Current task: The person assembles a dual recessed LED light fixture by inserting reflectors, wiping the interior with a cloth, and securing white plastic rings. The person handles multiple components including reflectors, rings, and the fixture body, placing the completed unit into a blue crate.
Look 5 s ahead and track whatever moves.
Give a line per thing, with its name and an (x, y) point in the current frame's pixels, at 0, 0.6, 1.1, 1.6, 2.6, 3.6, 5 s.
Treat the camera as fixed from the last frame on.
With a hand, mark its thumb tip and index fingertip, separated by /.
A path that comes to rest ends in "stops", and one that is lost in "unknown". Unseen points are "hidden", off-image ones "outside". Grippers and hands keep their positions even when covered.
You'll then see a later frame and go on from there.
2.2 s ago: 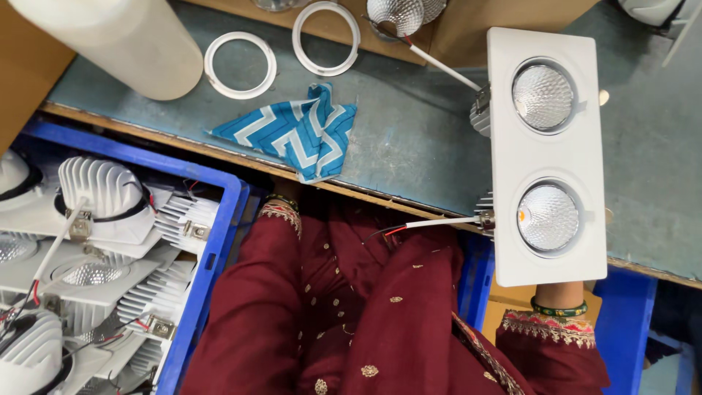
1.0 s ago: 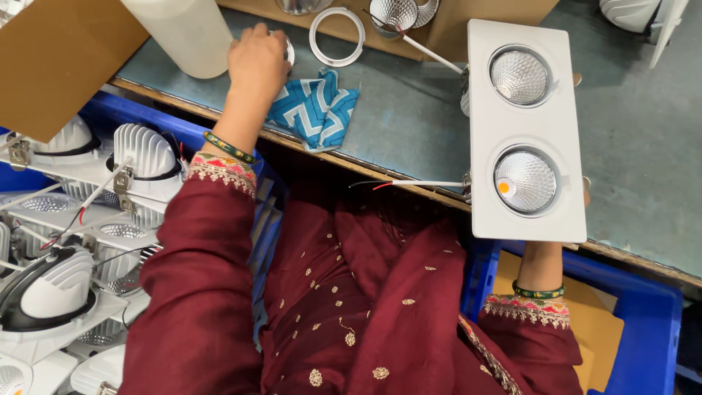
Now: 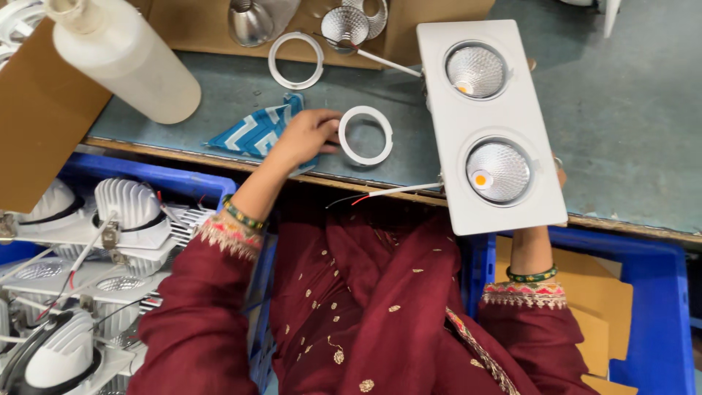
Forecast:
white dual recessed LED light fixture: (489, 124) (477, 124) (478, 124) (467, 123) (492, 120) (497, 124) (495, 132)
white plastic ring: (365, 135) (368, 130) (528, 162) (534, 159) (541, 161) (507, 170) (515, 174)
white plastic ring: (296, 60) (296, 60) (296, 60) (296, 60) (296, 60) (296, 60) (361, 138)
left hand: (336, 120)/(345, 114) (368, 158)/(375, 98) (509, 208)/(524, 126) (511, 200)/(517, 128) (473, 226)/(453, 160) (474, 237)/(449, 173) (360, 100)/(362, 99)
right hand: (534, 149)/(510, 145) (555, 158)/(530, 148) (566, 175)/(520, 142) (544, 174)/(511, 168) (523, 193)/(567, 67) (470, 180)/(513, 99) (540, 182)/(554, 158)

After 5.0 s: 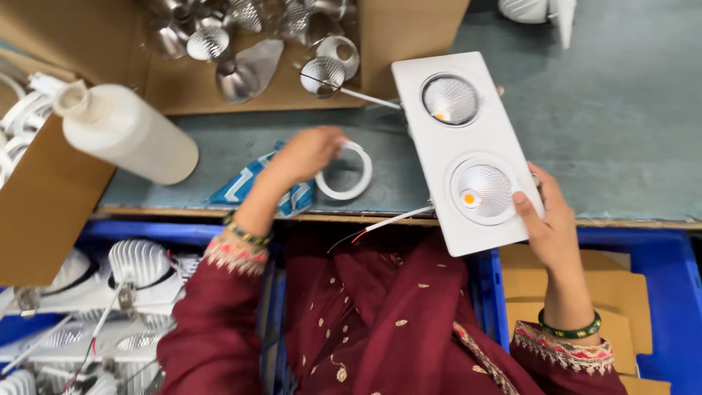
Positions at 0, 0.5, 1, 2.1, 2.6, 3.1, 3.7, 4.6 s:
white plastic ring: (343, 170) (356, 164) (433, 105) (451, 96) (465, 94) (461, 92) (457, 95) (449, 98)
left hand: (335, 137)/(338, 135) (371, 192)/(352, 137) (420, 146)/(427, 64) (446, 125)/(457, 71) (449, 138)/(468, 89) (458, 139)/(459, 100) (469, 126)/(468, 72) (460, 129)/(464, 75)

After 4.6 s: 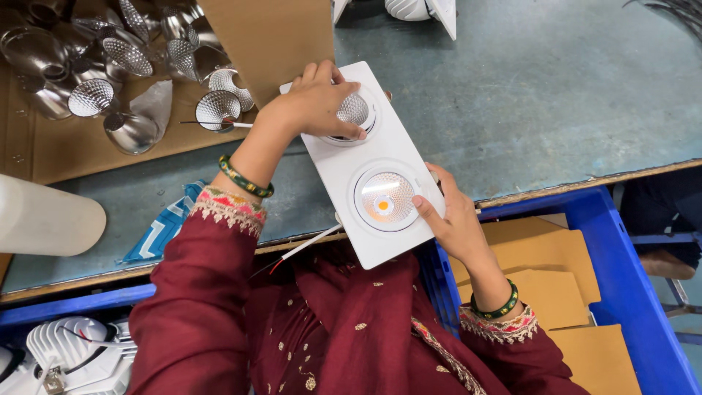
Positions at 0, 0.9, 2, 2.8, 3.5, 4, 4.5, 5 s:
white plastic ring: (346, 112) (343, 104) (336, 115) (346, 112) (337, 115) (343, 112) (340, 103) (322, 91)
left hand: (360, 141)/(355, 88) (342, 172)/(322, 146) (354, 183)/(352, 158) (355, 183)/(363, 175) (366, 148)/(336, 82) (368, 114)/(361, 84) (369, 117)/(362, 78) (345, 116)/(358, 91)
right hand: (415, 197)/(428, 165) (314, 74)/(344, 27) (335, 155)/(340, 119) (303, 83)/(335, 38) (411, 158)/(422, 129) (403, 176)/(405, 148) stops

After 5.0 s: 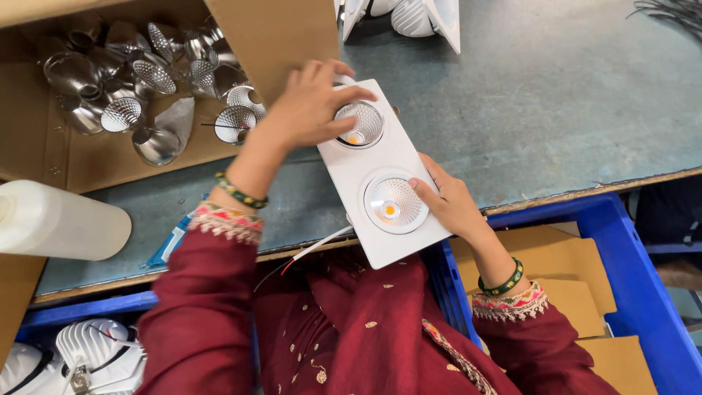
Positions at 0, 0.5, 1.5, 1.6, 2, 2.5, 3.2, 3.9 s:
white plastic ring: (332, 101) (325, 104) (309, 116) (302, 119) (297, 124) (292, 138) stops
left hand: (354, 124)/(367, 100) (356, 134)/(359, 111) (332, 147)/(340, 131) (325, 150)/(334, 132) (326, 151)/(330, 125) (326, 159)/(331, 129) stops
right hand: (414, 180)/(414, 154) (409, 183)/(413, 149) (384, 184)/(388, 136) (371, 183)/(370, 141) (363, 180)/(355, 146) (371, 168)/(368, 138) (369, 157)/(358, 131) (363, 162)/(353, 136)

